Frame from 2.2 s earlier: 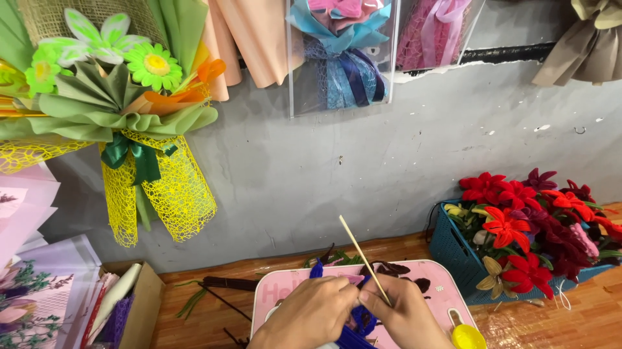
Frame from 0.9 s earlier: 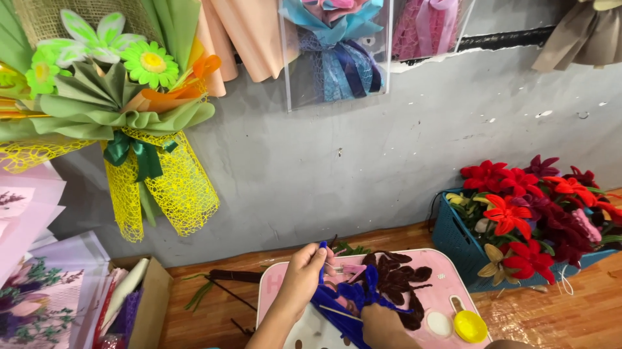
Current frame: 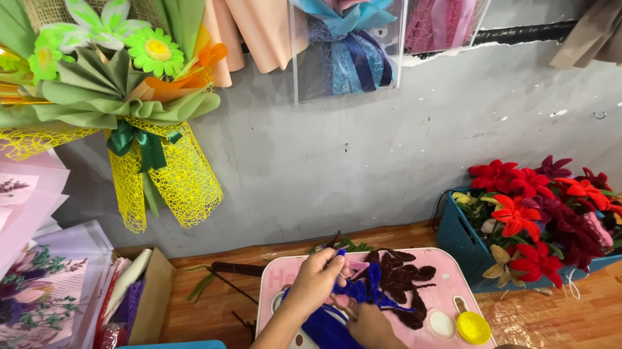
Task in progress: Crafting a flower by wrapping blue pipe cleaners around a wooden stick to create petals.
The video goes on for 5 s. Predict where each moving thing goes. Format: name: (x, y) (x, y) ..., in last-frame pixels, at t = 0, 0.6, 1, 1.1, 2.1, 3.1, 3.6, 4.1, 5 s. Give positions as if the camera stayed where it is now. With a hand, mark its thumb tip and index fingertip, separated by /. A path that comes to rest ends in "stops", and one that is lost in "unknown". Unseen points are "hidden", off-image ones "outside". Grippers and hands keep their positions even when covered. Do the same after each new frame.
thin wooden stick: (340, 309) (354, 274) (380, 249) (376, 253) (373, 255) (377, 251) (373, 252) (384, 257) (431, 240)
bundle of blue pipe cleaners: (326, 326) (345, 315) (328, 313) (328, 312) (326, 316) (327, 321) (325, 321) (329, 323) (326, 310)
single blue pipe cleaner: hidden (363, 273) (359, 253) (356, 250) (370, 245) (342, 247) (332, 250) (332, 251) (340, 267)
left hand: (340, 259)/(347, 269) (342, 269)/(348, 279) (334, 254)/(346, 252) (334, 249)/(347, 246) (345, 257)/(348, 260) (347, 264)/(353, 271) (346, 256)/(348, 226) (346, 257)/(349, 265) (331, 242)/(329, 268)
right hand: (354, 323)/(353, 321) (352, 291)/(353, 304) (371, 262)/(363, 259) (368, 267)/(359, 257) (362, 266)/(364, 266) (367, 258)/(354, 256) (365, 262)/(354, 264) (371, 262)/(363, 253) (413, 243)/(403, 240)

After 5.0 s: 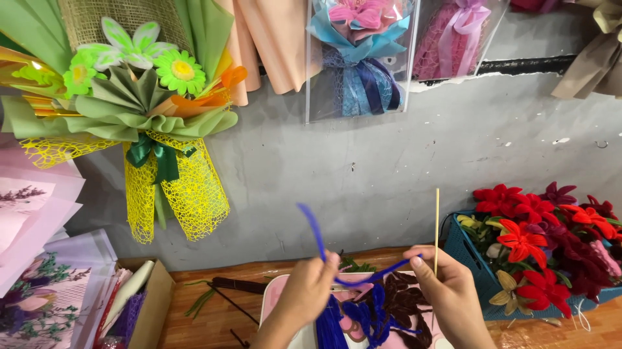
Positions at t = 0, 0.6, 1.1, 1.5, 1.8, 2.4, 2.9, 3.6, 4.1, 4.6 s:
thin wooden stick: (435, 260) (444, 269) (483, 261) (464, 339) (487, 325) (527, 310) (366, 333) (380, 334) (396, 282) (382, 330)
bundle of blue pipe cleaners: (329, 326) (337, 340) outside (332, 339) (331, 343) (339, 348) (335, 337) outside outside (333, 344)
single blue pipe cleaner: (345, 283) (390, 303) (394, 281) (380, 278) (387, 277) (414, 280) (387, 266) (354, 303) (407, 339) (371, 302)
left hand: (337, 257)/(334, 283) (378, 317)/(358, 338) (386, 314)/(371, 286) (355, 289)/(361, 280) (366, 289)/(359, 282) (369, 301)/(359, 309) (349, 299)/(345, 311) (348, 327)/(342, 337) (360, 301)/(364, 297) (362, 313)/(362, 323)
right hand: (418, 262)/(408, 259) (411, 275)/(402, 265) (440, 262)/(436, 262) (421, 290)/(429, 291) (435, 281)/(440, 278) (469, 272)/(482, 272) (375, 302)/(366, 286) (360, 336)/(367, 328) (380, 294)/(387, 304) (375, 319)/(376, 315)

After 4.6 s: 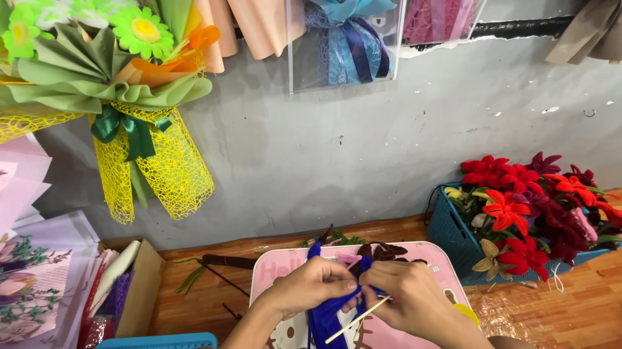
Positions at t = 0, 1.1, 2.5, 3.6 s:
thin wooden stick: (374, 307) (390, 275) (367, 244) hidden
bundle of blue pipe cleaners: (326, 322) (339, 342) (316, 293) (319, 311)
single blue pipe cleaner: (363, 279) (423, 322) (310, 229) (345, 236)
left hand: (355, 290)/(354, 301) (371, 299)/(365, 299) (299, 229)/(303, 231) (340, 251)/(338, 250)
right hand: (368, 297)/(368, 292) (379, 292)/(391, 301) (371, 255)/(358, 251) (363, 309)/(359, 311)

